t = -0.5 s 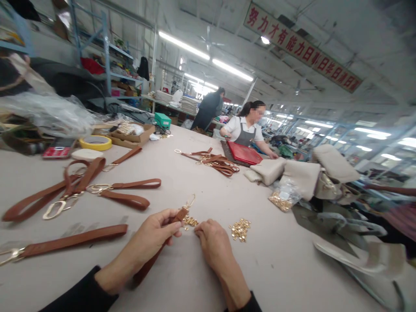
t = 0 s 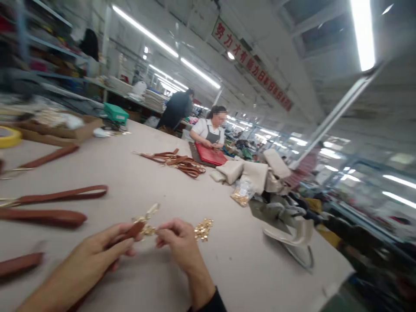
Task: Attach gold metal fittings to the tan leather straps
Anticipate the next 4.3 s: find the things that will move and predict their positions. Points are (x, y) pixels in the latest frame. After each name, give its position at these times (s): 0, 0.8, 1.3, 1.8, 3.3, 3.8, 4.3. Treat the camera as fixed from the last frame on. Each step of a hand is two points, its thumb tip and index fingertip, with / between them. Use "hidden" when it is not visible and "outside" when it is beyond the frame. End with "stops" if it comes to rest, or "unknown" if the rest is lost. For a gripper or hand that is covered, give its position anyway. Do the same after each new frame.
tan leather strap with gold clasp: (105, 272) (108, 271) (118, 263) (115, 262) (104, 285) (108, 283) (103, 284)
right hand: (160, 232)/(159, 234) (146, 244)/(147, 245) (170, 229)/(174, 226) (198, 227)/(191, 225) (150, 248)/(146, 253) (151, 243)/(148, 247) (147, 239)/(155, 227)

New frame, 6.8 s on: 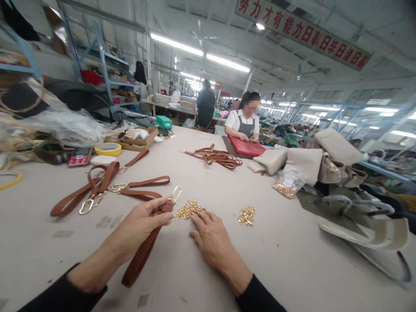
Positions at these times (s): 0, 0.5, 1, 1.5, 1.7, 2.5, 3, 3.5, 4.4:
tan leather strap with gold clasp: (148, 243) (182, 235) (182, 236) (184, 234) (190, 230) (175, 239) (184, 244) (183, 237) (188, 231)
left hand: (178, 214)/(176, 200) (204, 217)/(206, 212) (201, 222)/(207, 221) (201, 221)/(210, 222) (201, 221)/(210, 225) (195, 211)/(199, 217) (203, 221)/(202, 224) (197, 219)/(200, 224) (204, 220)/(203, 227)
right hand: (192, 233)/(191, 217) (207, 215)/(205, 215) (200, 221)/(201, 220) (199, 221)/(209, 218) (200, 220)/(210, 220) (239, 215)/(233, 208) (232, 210)/(228, 209) (205, 223)/(203, 224) (203, 221)/(208, 217)

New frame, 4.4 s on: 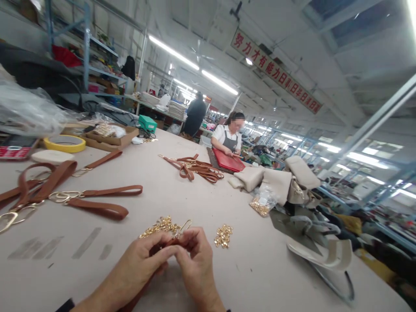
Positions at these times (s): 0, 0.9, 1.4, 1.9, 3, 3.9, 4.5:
tan leather strap with gold clasp: (156, 260) (158, 263) outside hidden hidden hidden hidden
tan leather strap with gold clasp: (94, 207) (94, 207) (109, 209) hidden (119, 257) (136, 281) (134, 285)
left hand: (179, 246)/(176, 254) (173, 241)/(185, 242) (118, 210)/(110, 213) unknown
right hand: (178, 247)/(185, 241) (175, 248)/(172, 250) outside/(280, 306) outside (176, 259)/(168, 267) (173, 255)/(172, 257) (204, 239)/(204, 237)

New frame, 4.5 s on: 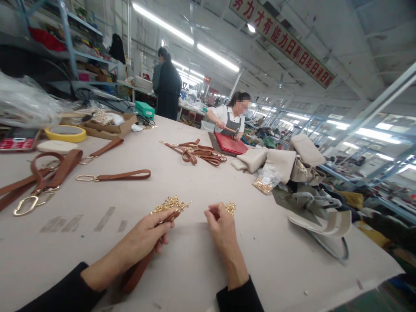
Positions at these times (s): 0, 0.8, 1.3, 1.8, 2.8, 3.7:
tan leather strap with gold clasp: (148, 251) (138, 257) (135, 256) (134, 257) (135, 252) (135, 258)
left hand: (177, 223)/(180, 214) (178, 234)/(178, 232) (175, 229)/(175, 229) (174, 231)/(173, 232) (172, 222)/(176, 226) (178, 225)/(176, 232)
right hand: (208, 214)/(207, 212) (222, 215)/(217, 214) (208, 220)/(203, 214) (201, 219)/(196, 216) (183, 226)/(180, 229) (181, 223)/(187, 218)

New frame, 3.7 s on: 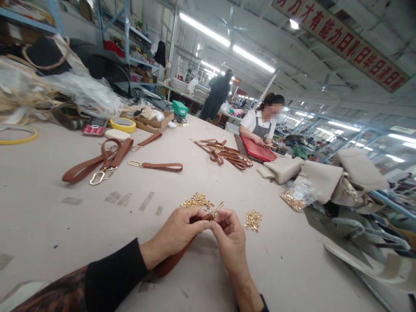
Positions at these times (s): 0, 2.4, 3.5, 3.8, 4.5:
tan leather strap with gold clasp: (159, 166) (154, 184) (176, 195) (192, 223) (191, 227)
left hand: (211, 223)/(207, 228) (151, 187)/(159, 187) (183, 198)/(190, 191) (214, 204)/(214, 200) (213, 215)/(216, 205)
right hand: (213, 221)/(218, 218) (255, 262)/(247, 254) (226, 208)/(223, 210) (226, 209)/(222, 207) (215, 213)/(214, 213)

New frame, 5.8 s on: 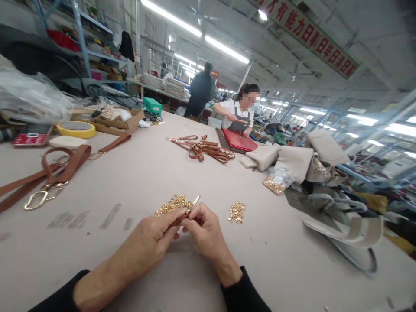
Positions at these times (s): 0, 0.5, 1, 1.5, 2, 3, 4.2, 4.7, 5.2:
tan leather strap with gold clasp: (170, 227) (155, 228) (149, 240) (159, 239) (161, 242) (172, 217) outside outside hidden
tan leather strap with gold clasp: (72, 165) (72, 165) (72, 165) (72, 165) (72, 165) (72, 165) (72, 165) (85, 202) (103, 255)
tan leather strap with gold clasp: (53, 161) (53, 161) (53, 161) (53, 161) (53, 161) (53, 161) hidden hidden (92, 222)
left hand: (180, 227)/(191, 218) (172, 204)/(180, 199) (177, 214)/(178, 213) (178, 217)/(180, 223) (180, 219)/(188, 221) (182, 215)/(183, 224) unknown
right hand: (182, 221)/(191, 222) (234, 214)/(228, 209) (232, 218)/(227, 217) (197, 216)/(198, 221) (190, 220)/(184, 229) (182, 216)/(184, 205) (322, 294)/(310, 283) outside (230, 280)/(226, 258)

